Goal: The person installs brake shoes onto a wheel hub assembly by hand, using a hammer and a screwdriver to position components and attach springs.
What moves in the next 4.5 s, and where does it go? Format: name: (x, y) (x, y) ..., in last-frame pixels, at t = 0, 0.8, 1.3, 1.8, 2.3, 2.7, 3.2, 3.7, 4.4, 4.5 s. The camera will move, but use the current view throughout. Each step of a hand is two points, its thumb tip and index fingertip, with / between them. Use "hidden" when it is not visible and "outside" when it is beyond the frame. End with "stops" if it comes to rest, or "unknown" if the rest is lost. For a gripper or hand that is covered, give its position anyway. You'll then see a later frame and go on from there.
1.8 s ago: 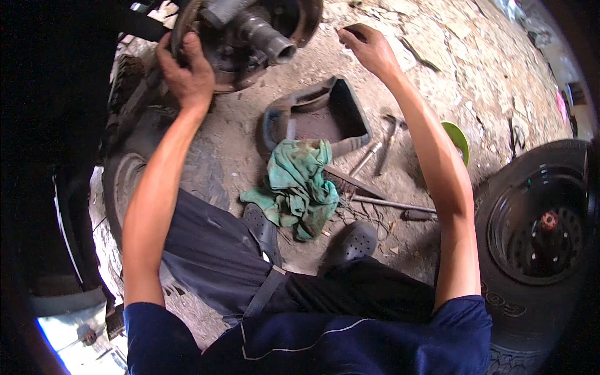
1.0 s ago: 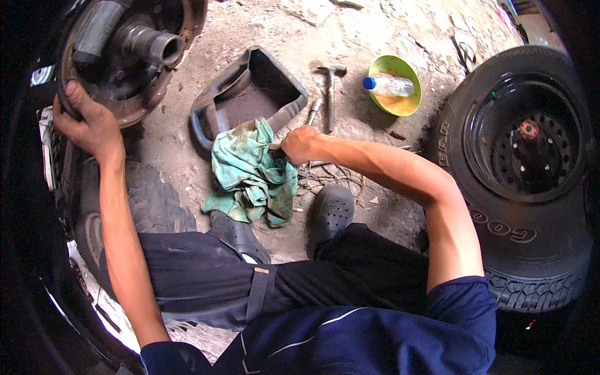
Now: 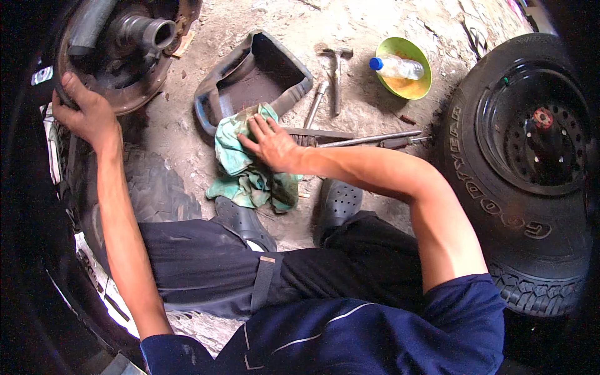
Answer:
green rag: (251, 164) (260, 177) stops
rusty brake return spring: (407, 120) hidden hidden (341, 114) (164, 13) (140, 23) (117, 22) (129, 10) (125, 3) (130, 1)
curved brake shoe: (84, 86) (84, 85) (96, 78) (91, 85) (82, 89) (90, 83) stops
left hand: (70, 74)/(59, 90) (71, 76)/(68, 81) (89, 61)/(65, 75) (73, 79)/(63, 81) (57, 88)/(59, 77) (75, 78)/(58, 80) (72, 86)/(60, 77) (72, 87)/(62, 77) (76, 82)/(59, 79) (79, 80)/(58, 79)
right hand: (259, 156)/(240, 133) (321, 133)/(325, 129) (406, 121)/(406, 125) (354, 112)/(356, 108) (212, 16)/(201, 5) outside/(159, 8) (135, 2)/(137, 5) (132, 7)/(135, 9) (131, 23)/(130, 35) (131, 27)/(130, 38)

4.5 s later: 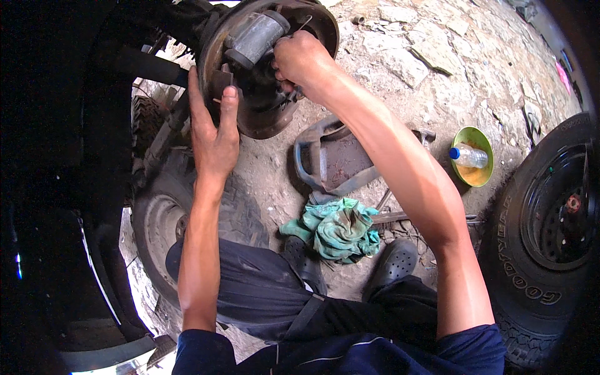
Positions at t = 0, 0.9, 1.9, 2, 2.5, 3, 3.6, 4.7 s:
rusty brake return spring: (291, 40) (283, 41) (286, 59) (286, 59) (277, 55) (275, 52) stops
left hand: (231, 89)/(192, 70) (257, 86)/(230, 56) (287, 89)/(269, 83) (286, 88)/(274, 85) (259, 80)/(272, 78) (254, 76)/(264, 72) (253, 77)/(261, 75) (254, 78)/(224, 67)
right hand: (271, 60)/(269, 71) (274, 35)/(266, 53) (302, 32)/(299, 43) (308, 28)/(301, 41) (302, 26)/(293, 39) (297, 28)/(292, 40) (291, 26)/(285, 43) (275, 43)/(271, 51)

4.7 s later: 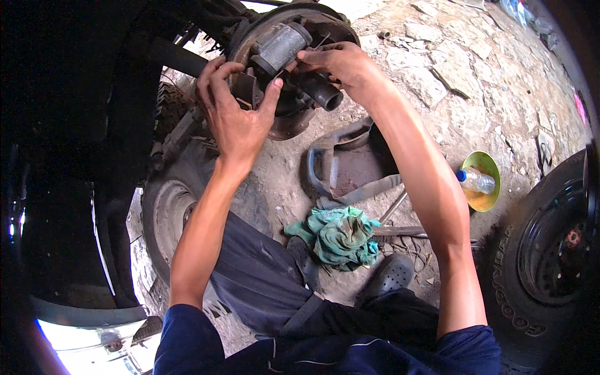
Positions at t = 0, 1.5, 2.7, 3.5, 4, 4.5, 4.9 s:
rusty brake return spring: (293, 65) (294, 58) (306, 57) (307, 57) (307, 59) (304, 59) (300, 59)
black-handled screwdriver: hidden (442, 244) (455, 246) (446, 206) (312, 101) (302, 108) (294, 116)
left hand: (275, 85)/(249, 71) (285, 86)/(276, 79) (290, 90)/(283, 82) (288, 83)/(282, 77) (286, 88)/(279, 84) (288, 95)/(276, 89) (251, 98)/(234, 67)
right hand: (298, 54)/(294, 60) (415, 219)/(417, 219) (446, 241)/(460, 250) (445, 206)/(449, 207) (321, 106)/(341, 107) (310, 112)/(321, 102) (294, 119)/(306, 118)

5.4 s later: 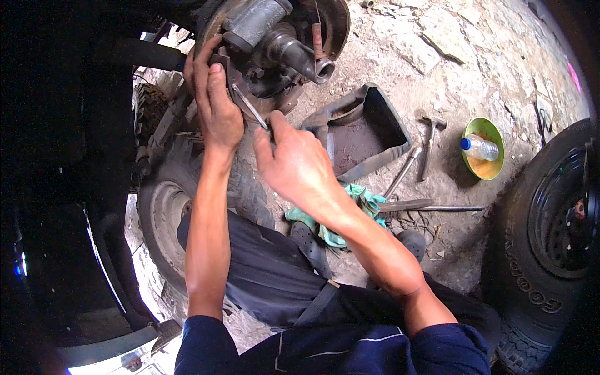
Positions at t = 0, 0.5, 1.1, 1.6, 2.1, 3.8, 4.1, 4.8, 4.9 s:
rusty brake return spring: (317, 41) (317, 41) hidden hidden hidden (269, 51) (273, 49) (278, 40) (278, 39)
black-handled screwdriver: (264, 127) (346, 65) (307, 48) (298, 42) (299, 35) (292, 35) (303, 37) (293, 99) (281, 89)
curved brake shoe: (223, 77) (222, 78) (227, 78) (227, 78) (227, 78) (230, 83) stops
left hand: (212, 70)/(219, 41) (218, 73)/(215, 46) (232, 100)/(228, 94) (249, 104)/(233, 93) (282, 124)/(273, 113) (259, 71)/(209, 65) (256, 72)/(215, 58) stops
right hand: (261, 134)/(276, 132) (324, 79)/(355, 92) (337, 35)/(313, 34) (333, 33)/(313, 31) (316, 37)/(302, 32) (296, 43)/(278, 38) (301, 54)/(286, 34) (297, 113)/(294, 116) (283, 107)/(279, 104)

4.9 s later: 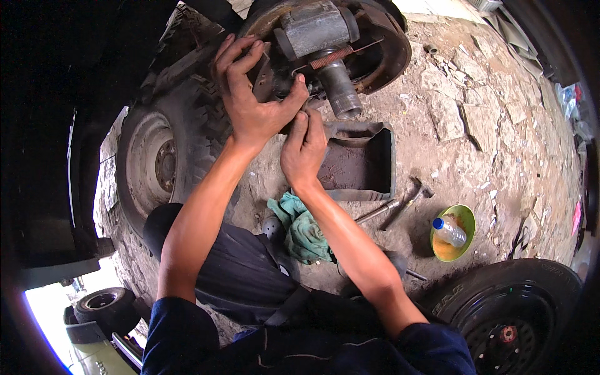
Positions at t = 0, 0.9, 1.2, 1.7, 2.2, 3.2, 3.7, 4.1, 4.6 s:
rusty brake return spring: (331, 57) (330, 50) (328, 50) (326, 50) (327, 50) (317, 50) (317, 49) (315, 46) (313, 46)
black-handled screwdriver: (306, 109) (291, 79) (292, 77) (282, 71) (277, 72) (266, 75) hidden hidden hidden
curved brake shoe: (263, 77) (260, 73) (260, 73) (254, 71) (258, 71) (255, 70) (257, 71) (255, 69) (253, 67)
left hand: (296, 76)/(262, 47) (301, 74)/(258, 47) (304, 77)/(254, 41) (291, 74)/(244, 43) (282, 75)/(244, 39) (278, 74)/(251, 34) (279, 71)/(250, 35) (275, 67)/(250, 33) (276, 68)/(255, 34)
right hand: (299, 115)/(297, 108) (288, 90)/(288, 86) (294, 93)/(293, 86) (287, 93)/(286, 87) (278, 94)/(278, 77) (266, 107)/(271, 75) (264, 106)/(269, 77) (261, 102)/(264, 73) (268, 97)/(269, 81)

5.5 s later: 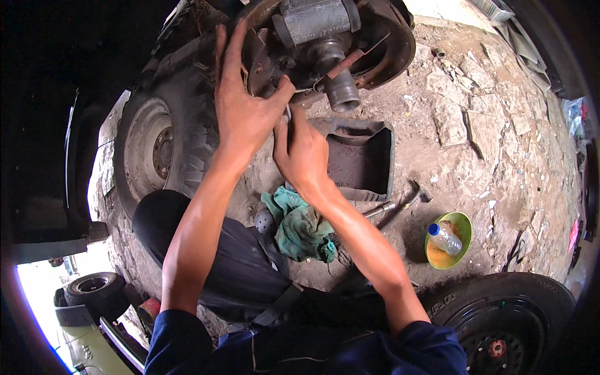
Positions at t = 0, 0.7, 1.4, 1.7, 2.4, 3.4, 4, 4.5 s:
rusty brake return spring: (344, 64) (344, 62) (330, 49) (332, 47) (321, 40) stops
black-handled screwdriver: (288, 114) (391, 82) (374, 122) (361, 103) (340, 82) (336, 81) (344, 85) (331, 80)
curved brake shoe: (260, 67) (255, 61) (255, 61) (255, 61) (260, 70) (259, 61) (254, 54) (248, 59)
left hand: (283, 73)/(247, 21) (327, 80)/(320, 73) (300, 60)/(313, 64) (300, 62)/(312, 68) (262, 84)/(239, 55) (247, 38)/(254, 36) (251, 51)/(243, 32) (268, 67)/(246, 32)
right hand: (280, 120)/(289, 108) (367, 41)/(369, 62) (359, 62)/(348, 81) (359, 48)/(346, 51) (332, 32)/(324, 29) (331, 35)/(321, 36) (336, 37)/(327, 37) (328, 35)/(320, 36)

